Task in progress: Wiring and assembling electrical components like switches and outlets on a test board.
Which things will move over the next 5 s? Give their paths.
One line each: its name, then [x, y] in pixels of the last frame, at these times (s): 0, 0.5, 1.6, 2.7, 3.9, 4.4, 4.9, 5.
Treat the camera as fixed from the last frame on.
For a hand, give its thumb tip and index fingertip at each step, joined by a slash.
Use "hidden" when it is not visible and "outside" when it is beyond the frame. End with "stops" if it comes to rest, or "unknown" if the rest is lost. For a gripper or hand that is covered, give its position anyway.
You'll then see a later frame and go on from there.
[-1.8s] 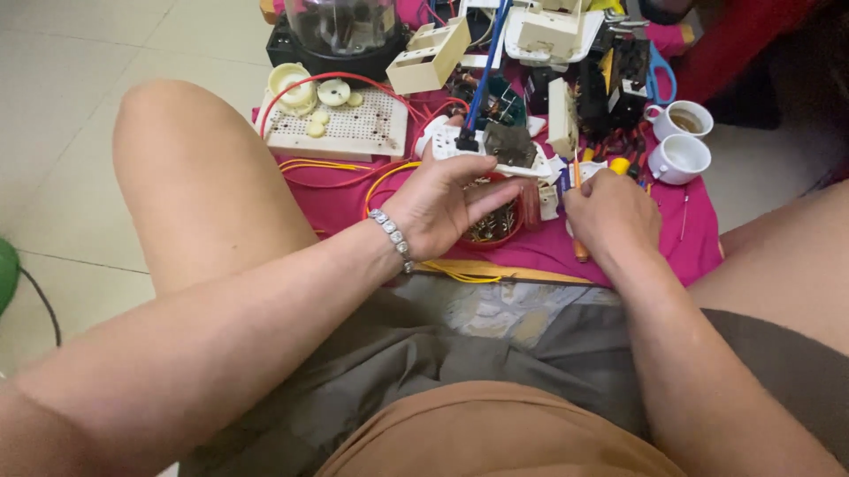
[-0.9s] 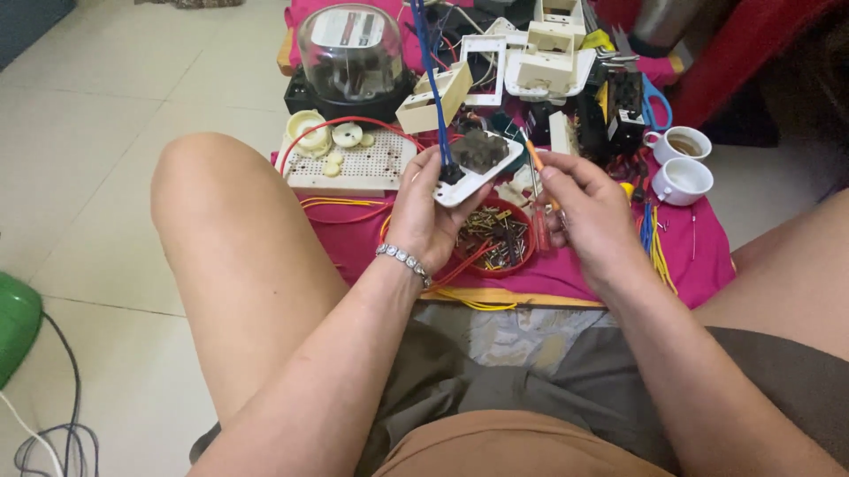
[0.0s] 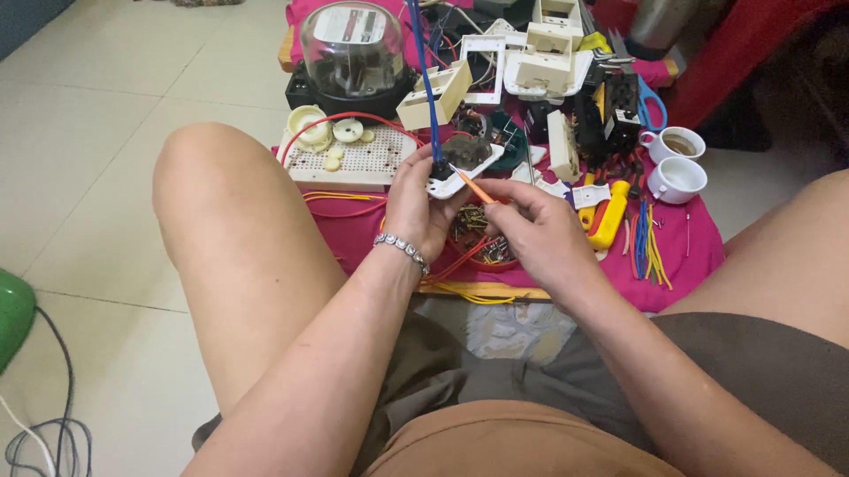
orange screwdriver: [483, 196] [485, 198] [499, 207] [500, 202] [500, 199] [499, 201] [505, 200] [506, 200]
left hand: [431, 154]/[430, 144] [433, 155]/[432, 144] [430, 121]/[434, 137] [439, 131]/[436, 143] [425, 126]/[438, 144] [436, 127]/[437, 141] [462, 143]/[442, 140] [467, 145]/[444, 139]
right hand: [490, 211]/[477, 187] [497, 207]/[487, 188] [506, 199]/[495, 187] [514, 199]/[497, 192] [507, 190]/[494, 180] [506, 195]/[490, 184] [513, 191]/[499, 182] [512, 192]/[501, 181]

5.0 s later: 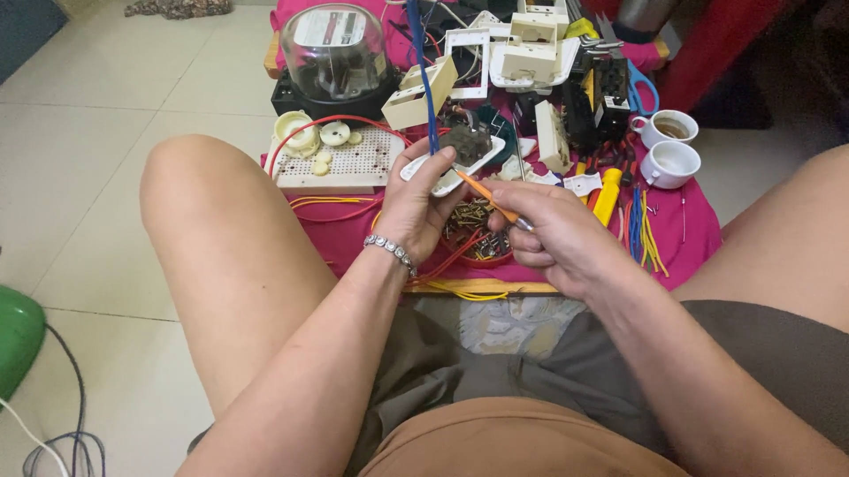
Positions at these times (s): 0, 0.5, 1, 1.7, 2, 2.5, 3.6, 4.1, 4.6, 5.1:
white switch plate with blue wires: [458, 159] [459, 165] [456, 162] [454, 162] [453, 163] [452, 161] [455, 158] [455, 159] [456, 157] [478, 181]
orange screwdriver: [491, 199] [488, 193] [485, 189] [491, 194] [488, 192] [490, 190] [495, 190] [493, 188] [494, 188] [552, 154]
left hand: [449, 145]/[428, 140] [460, 154]/[435, 144] [458, 151]/[435, 143] [455, 154]/[430, 147] [455, 153]/[431, 147] [455, 151]/[430, 145] [457, 154]/[432, 141] [457, 154]/[431, 142] [456, 153]/[431, 142] [508, 202]/[487, 155]
right hand: [495, 191]/[486, 179] [501, 205]/[484, 186] [501, 201]/[482, 185] [493, 214]/[485, 191] [496, 207]/[486, 195] [498, 206]/[487, 182] [498, 215]/[491, 184] [497, 205]/[488, 178] [500, 211]/[491, 178] [505, 167]/[509, 163]

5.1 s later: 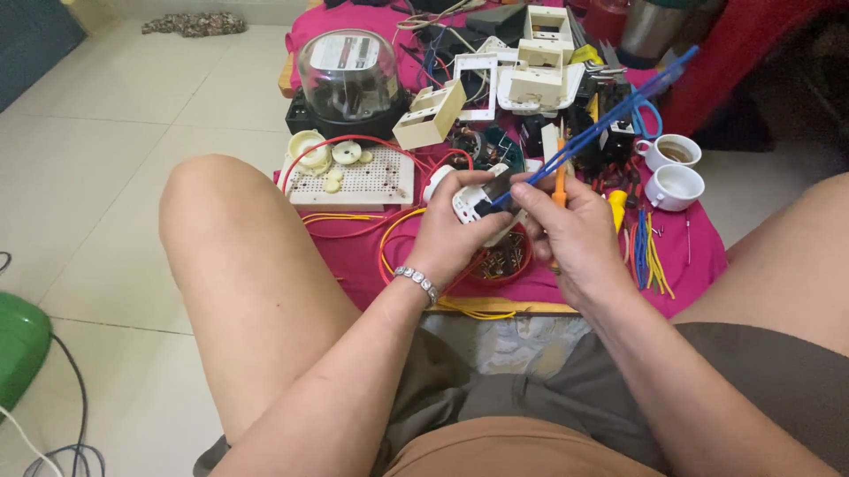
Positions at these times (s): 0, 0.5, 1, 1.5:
white switch plate with blue wires: [487, 203] [486, 204] [490, 222] [495, 230]
left hand: [515, 223]/[495, 177] [513, 224]/[494, 181] [511, 227]/[492, 191] [520, 232]/[502, 202]

